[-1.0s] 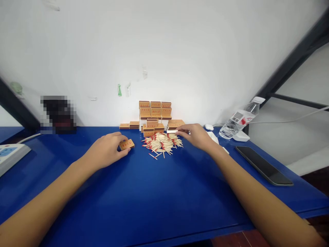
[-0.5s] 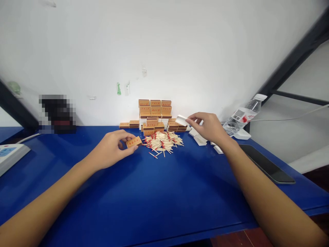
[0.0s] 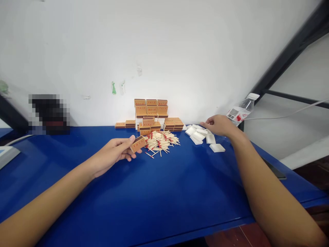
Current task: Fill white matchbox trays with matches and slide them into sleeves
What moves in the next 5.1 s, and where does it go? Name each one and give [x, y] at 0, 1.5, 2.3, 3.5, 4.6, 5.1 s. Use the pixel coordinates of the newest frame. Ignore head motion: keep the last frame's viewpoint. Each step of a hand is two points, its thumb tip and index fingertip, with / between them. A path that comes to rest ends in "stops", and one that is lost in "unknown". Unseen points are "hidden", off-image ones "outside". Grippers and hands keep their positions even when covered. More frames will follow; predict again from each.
orange matchbox sleeve: [138, 144] [153, 140] [170, 118] stops
white matchbox tray: hidden [138, 144] [138, 147] [153, 135] [195, 126] hidden
bunch of red-tipped matches: hidden [139, 144] [138, 147] [153, 140] hidden hidden
left hand: [138, 137]/[141, 150] [142, 151]/[140, 138] [142, 153]/[140, 140] [138, 148]/[135, 138] [130, 142]/[130, 134] [120, 129]/[116, 122]
right hand: [202, 123]/[208, 128] [156, 137]/[160, 142] [172, 115]/[173, 119] [158, 134]/[158, 137] [199, 122]/[202, 128] [198, 122]/[199, 124]

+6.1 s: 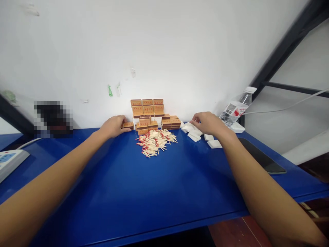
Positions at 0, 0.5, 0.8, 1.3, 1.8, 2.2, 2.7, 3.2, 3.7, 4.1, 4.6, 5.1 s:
orange matchbox sleeve: [127, 124] [124, 128] [122, 137] [140, 144] [142, 142] [176, 115] [170, 116] [167, 117] stops
white matchbox tray: hidden hidden hidden [132, 147] [135, 144] [133, 142] [132, 142] [137, 147] [162, 137] [176, 133] [168, 139] [166, 136]
bunch of red-tipped matches: hidden hidden hidden [131, 147] [134, 144] [134, 141] [132, 141] [137, 147] [162, 137] [175, 133] [168, 140] [166, 144]
orange matchbox sleeve: [128, 128] [125, 131] [123, 142] hidden hidden hidden hidden hidden [120, 142] [121, 142] stops
left hand: [131, 130]/[126, 124] [129, 134]/[123, 132] [129, 145]/[125, 138] [144, 154]/[142, 138] [139, 151]/[136, 137] [136, 149]/[133, 135] [134, 149]/[132, 133] [138, 154]/[138, 136] [128, 146]/[126, 138] [122, 145]/[122, 140] [122, 147]/[121, 140] [124, 148]/[122, 143]
right hand: [192, 122]/[193, 124] [191, 122]/[193, 124] [181, 121]/[182, 124] [143, 142]/[144, 149] [145, 143]/[150, 148] [179, 115]/[182, 120] [177, 117]/[177, 118] [136, 141]/[139, 147] [159, 136]/[165, 140] [173, 132]/[181, 135] [169, 138]/[172, 139] [168, 138]/[169, 137]

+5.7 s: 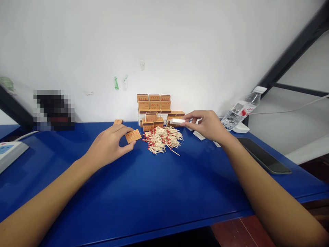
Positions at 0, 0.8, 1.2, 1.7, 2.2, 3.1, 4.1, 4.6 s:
white matchbox tray: [178, 121] [190, 126] hidden hidden hidden hidden hidden hidden
orange matchbox sleeve: [133, 137] [139, 142] [144, 146] [143, 143] [145, 144] [179, 113] [173, 117] [173, 116]
white matchbox tray: hidden hidden hidden [136, 145] [135, 146] [140, 139] stops
bunch of red-tipped matches: hidden hidden hidden hidden [135, 146] [141, 138] stops
left hand: [133, 141]/[133, 133] [140, 147]/[141, 138] [146, 151]/[148, 139] [147, 148]/[148, 134] [152, 153]/[149, 135] [143, 146]/[141, 133] stops
right hand: [182, 123]/[183, 122] [184, 119]/[185, 124] [150, 140]/[153, 146] [150, 143]/[151, 146] [152, 140]/[157, 149] [178, 113]/[186, 118] [174, 121]/[176, 116] [184, 123]/[188, 118]

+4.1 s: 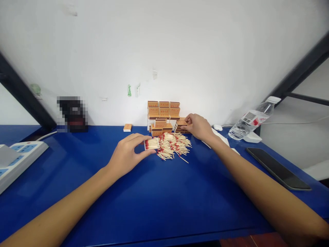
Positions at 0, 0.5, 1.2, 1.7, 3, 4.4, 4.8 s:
white matchbox tray: [152, 144] [152, 144] [152, 144] [153, 145] [187, 136] [201, 112] [216, 126]
bunch of red-tipped matches: [152, 143] [152, 143] [153, 144] [153, 144] [187, 136] hidden hidden
left hand: [154, 151]/[153, 138] [154, 151]/[153, 139] [155, 151]/[153, 139] [156, 151]/[154, 139] [156, 152]/[154, 139] [134, 136]/[131, 126] [133, 133]/[132, 130]
right hand: [183, 127]/[185, 123] [193, 130]/[197, 125] [191, 130]/[194, 120] [185, 131]/[192, 118] [188, 133]/[193, 141] [208, 116]/[205, 116] [221, 123]/[226, 132]

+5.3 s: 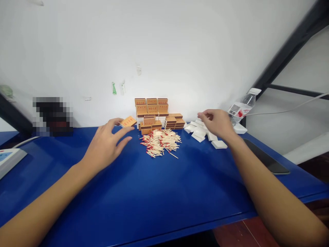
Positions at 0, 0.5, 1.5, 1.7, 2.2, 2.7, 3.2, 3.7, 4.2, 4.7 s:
orange matchbox sleeve: [129, 122] [155, 149] [149, 158] [145, 149] [145, 152] [143, 151] [147, 147] [150, 148] [175, 120] [178, 118]
white matchbox tray: hidden hidden hidden hidden [138, 155] [138, 151] [139, 148] [141, 150] [140, 140] [143, 143]
bunch of red-tipped matches: hidden hidden hidden hidden hidden hidden hidden [140, 150] [140, 139] [143, 142]
left hand: [130, 138]/[133, 129] [149, 157]/[155, 144] [148, 164]/[150, 153] [146, 156]/[146, 145] [147, 159]/[149, 146] [139, 152]/[146, 144] [147, 156]/[145, 140] [147, 157]/[146, 143] [142, 147]/[140, 135] [143, 151]/[141, 137]
right hand: [197, 114]/[199, 120] [153, 153]/[152, 156] [155, 164]/[151, 153] [153, 155]/[156, 142] [151, 154]/[154, 151] [150, 155]/[153, 150] [152, 156]/[157, 142] [154, 147]/[155, 151] [179, 120]/[180, 124] [183, 118]/[185, 120]

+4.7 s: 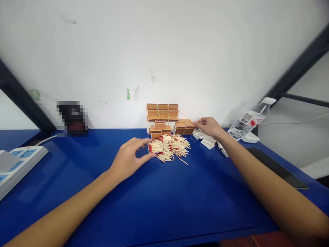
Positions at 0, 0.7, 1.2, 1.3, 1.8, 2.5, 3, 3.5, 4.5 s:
white matchbox tray: [156, 147] [154, 146] [148, 143] [147, 142] [147, 141] [146, 141] [146, 142] [143, 143] [144, 145]
bunch of red-tipped matches: [156, 146] [154, 145] [148, 142] [147, 141] [147, 141] [146, 141] [146, 141] [144, 143] [145, 152]
left hand: [155, 155]/[154, 141] [153, 154]/[152, 140] [147, 149]/[145, 138] [146, 149]/[145, 138] [146, 148]/[144, 137] [145, 147]/[144, 137] [145, 148]/[144, 137] [142, 147]/[142, 140] [145, 147]/[147, 144]
right hand: [192, 123]/[195, 125] [195, 125]/[197, 126] [191, 129]/[192, 125] [190, 130]/[192, 124] [185, 129]/[192, 121] [184, 127]/[189, 122] [186, 127]/[187, 124] [183, 128]/[184, 129] [186, 128]/[187, 132]

